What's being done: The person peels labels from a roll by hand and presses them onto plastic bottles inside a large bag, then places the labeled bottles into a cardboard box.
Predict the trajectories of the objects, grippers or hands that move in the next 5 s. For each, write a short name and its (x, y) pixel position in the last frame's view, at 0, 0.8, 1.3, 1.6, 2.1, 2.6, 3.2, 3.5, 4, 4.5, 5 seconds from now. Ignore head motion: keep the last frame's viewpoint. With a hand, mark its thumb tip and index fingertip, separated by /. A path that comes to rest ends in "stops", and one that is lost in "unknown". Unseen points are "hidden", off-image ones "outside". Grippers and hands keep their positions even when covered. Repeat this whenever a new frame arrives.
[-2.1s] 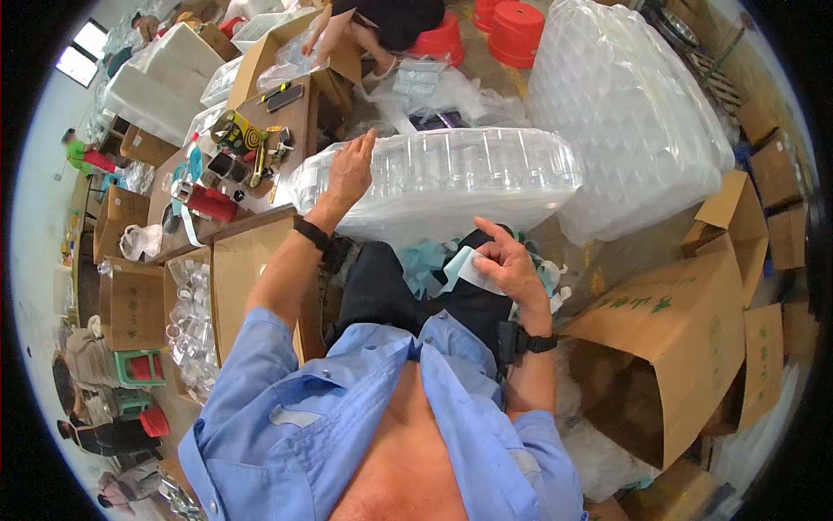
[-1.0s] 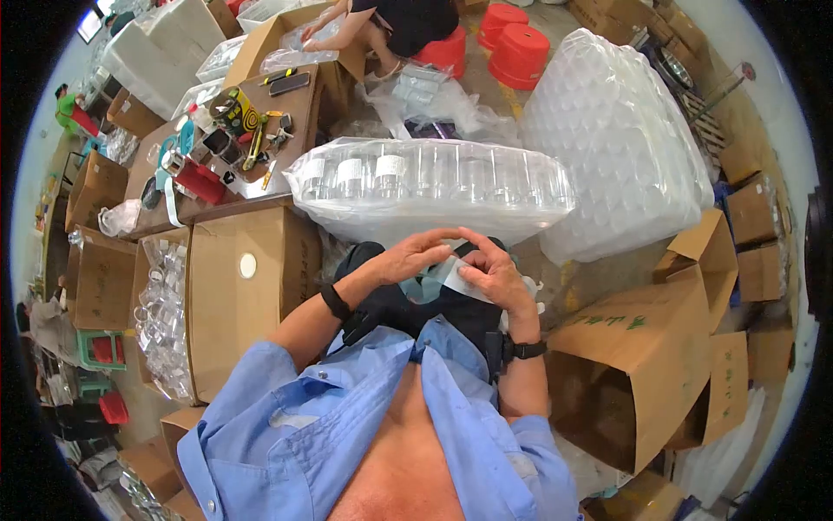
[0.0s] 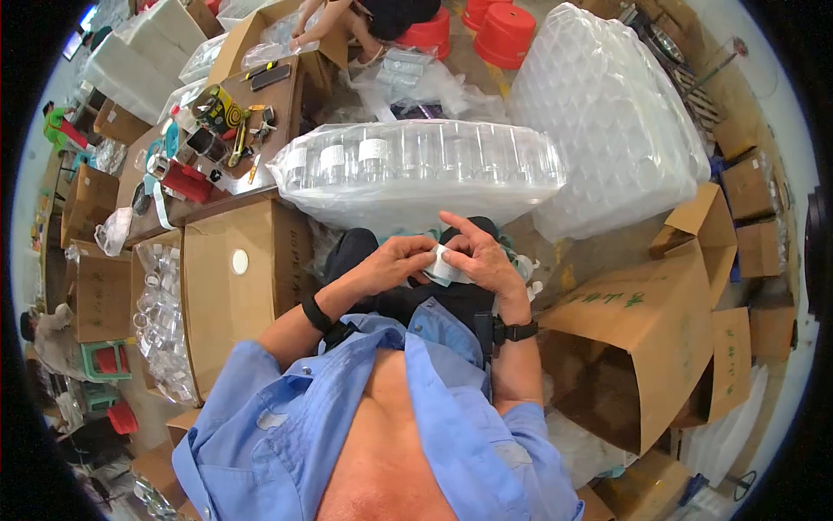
strip of labels on blue backing: (444, 267) (477, 251) (482, 250) (477, 253) (472, 258) (453, 253) (465, 260) (492, 248) (502, 259) (508, 257) (498, 255)
white printed label: (440, 263) hidden hidden hidden (410, 145) stops
white printed label: hidden hidden hidden hidden hidden (442, 244) (438, 244) (425, 171) (433, 162) (440, 154) (447, 147)
left hand: (432, 258)/(442, 256) (377, 137)/(387, 112) (410, 136)/(410, 109) (428, 163)/(421, 129) (466, 245)/(478, 214) (424, 231)/(428, 203) (437, 237)/(446, 221) (413, 162)/(422, 136) (418, 135)/(432, 109) (456, 136)/(456, 110) (494, 225)/(502, 199)
right hand: (448, 256)/(443, 217) (493, 253)/(496, 214) (497, 253)/(499, 215) (490, 254)/(491, 216) (476, 251)/(476, 211) (463, 249)/(464, 212) (475, 254)/(473, 213) (507, 248)/(511, 211) (515, 258)/(520, 222) (521, 258)/(526, 225) (510, 255)/(515, 219)

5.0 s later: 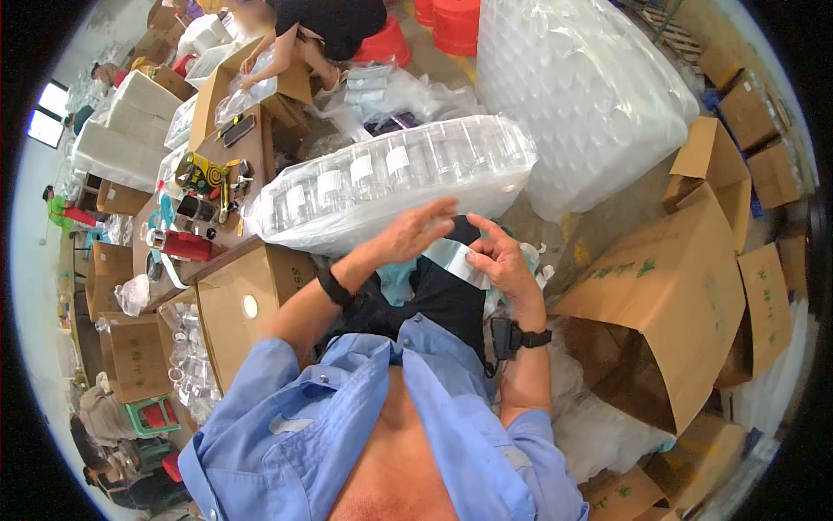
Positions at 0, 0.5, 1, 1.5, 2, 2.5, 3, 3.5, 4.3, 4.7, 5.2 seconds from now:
strip of labels on blue backing: (458, 260) (438, 265) (427, 300) (450, 270) (483, 274) (491, 267) (485, 266) (474, 271) (467, 281) (495, 258) (505, 263)
white printed label: hidden (429, 254) (424, 292) (395, 226) hidden hidden hidden (437, 148) stops
white printed label: hidden hidden hidden hidden hidden hidden hidden (475, 272) (463, 276) (455, 177) hidden
left hand: (447, 230)/(453, 201) (402, 242)/(411, 210) (414, 292)/(422, 277) (383, 217)/(396, 195) (405, 145)/(422, 122) (429, 139)/(437, 118) (454, 165)/(454, 134) (466, 253)/(481, 221) (459, 273)/(469, 260) (439, 169)/(455, 146) (451, 131)/(465, 106)
right hand: (470, 258)/(470, 219) (446, 265)/(447, 223) (422, 284)/(420, 246) (460, 265)/(461, 231) (494, 269)/(497, 239) (502, 264)/(505, 234) (496, 263)/(497, 232) (484, 267)/(488, 231) (467, 268)/(468, 229) (509, 257)/(516, 224) (518, 263)/(526, 231)

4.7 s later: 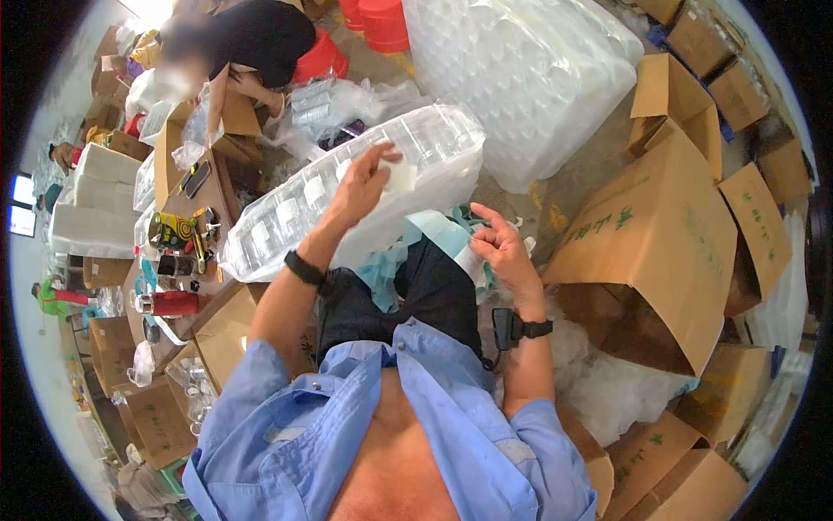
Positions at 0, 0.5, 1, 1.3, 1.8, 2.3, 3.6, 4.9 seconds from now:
strip of labels on blue backing: (458, 247) (471, 250) (467, 250) (462, 252) (458, 258) (440, 260) (465, 262) (467, 263)
white printed label: (401, 177) hidden hidden hidden (416, 133) stops
white printed label: hidden hidden hidden hidden hidden (433, 254) (456, 250) (457, 250)
left hand: (383, 173)/(394, 147) (392, 131)/(399, 103) (424, 123)/(408, 99) (425, 137)/(418, 112) (461, 212)/(470, 196) (413, 239)/(432, 213) (451, 256)/(454, 235) (458, 250)/(461, 240)
right hand: (472, 244)/(472, 208) (483, 247)/(485, 213) (481, 249)/(481, 217) (476, 250)/(474, 218) (464, 245)/(463, 209) (444, 251)/(443, 212) (460, 248)/(460, 207) (461, 240)/(461, 211)

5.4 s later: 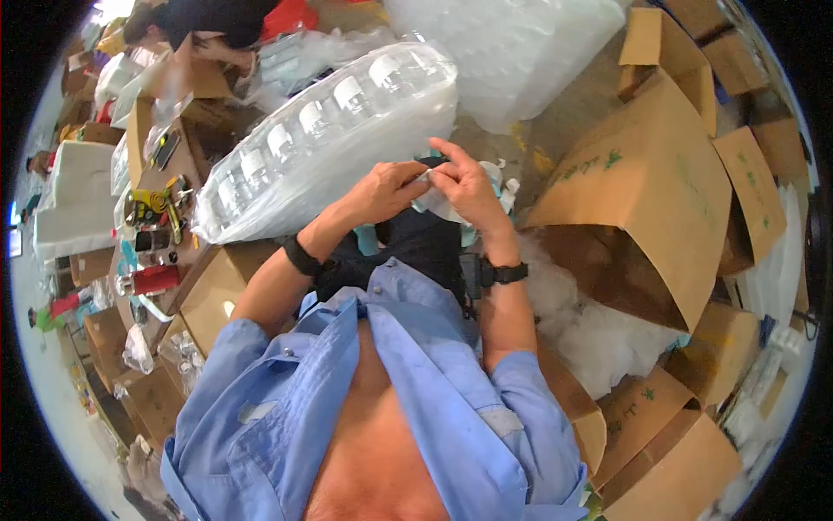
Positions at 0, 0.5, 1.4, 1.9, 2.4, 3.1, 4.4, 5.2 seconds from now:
strip of labels on blue backing: (436, 199) (431, 189) (462, 173) (457, 150) (417, 111) (424, 137) (416, 137) (421, 153)
large plastic bag of clear bottles: (332, 148) (332, 148) (332, 148) (332, 148) (332, 148) (330, 150) (306, 174) (291, 178)
row of clear plastic bottles: (319, 124) (319, 124) (319, 124) (319, 124) (319, 124) (319, 124) (322, 125) (305, 135)
white printed label: (428, 189) (409, 161) hidden hidden hidden hidden (407, 53) hidden
left hand: (426, 185)/(426, 177) (405, 156)/(417, 157) (366, 57)/(369, 27) (388, 47)/(397, 17) (412, 44)/(414, 15) (425, 84)/(426, 42) (203, 246)/(212, 239) (209, 233)/(215, 222)
right hand: (432, 176)/(432, 143) (442, 174)/(441, 142) (472, 168)/(477, 139) (464, 134)/(468, 106) (416, 95)/(426, 73) (411, 96)/(415, 76) (402, 75)/(405, 70) (394, 90)/(396, 65)

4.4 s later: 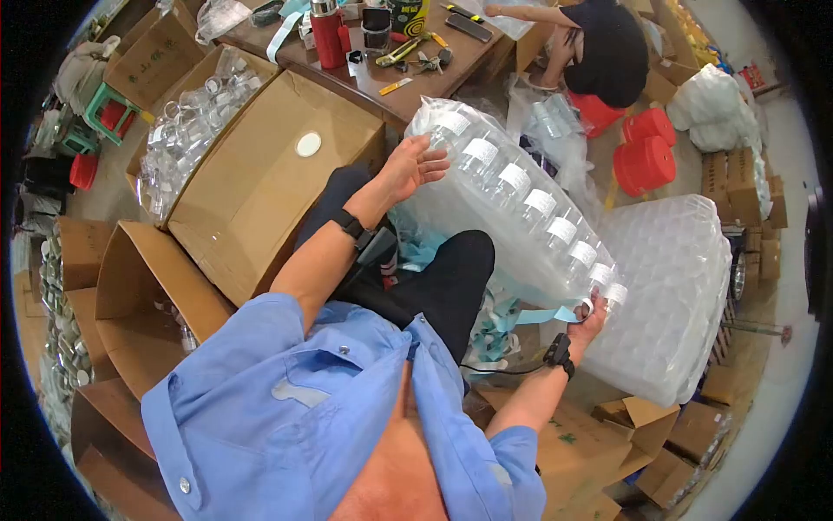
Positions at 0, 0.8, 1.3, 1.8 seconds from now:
row of clear plastic bottles: (553, 237) (552, 237) (544, 223) (540, 221)
left hand: (427, 138)/(431, 143) (452, 152)/(453, 146) (482, 170)/(480, 154) (497, 184)/(498, 155)
right hand: (602, 296)/(602, 290) (589, 290)/(606, 285) (577, 285)/(596, 279) (578, 282)/(595, 279)

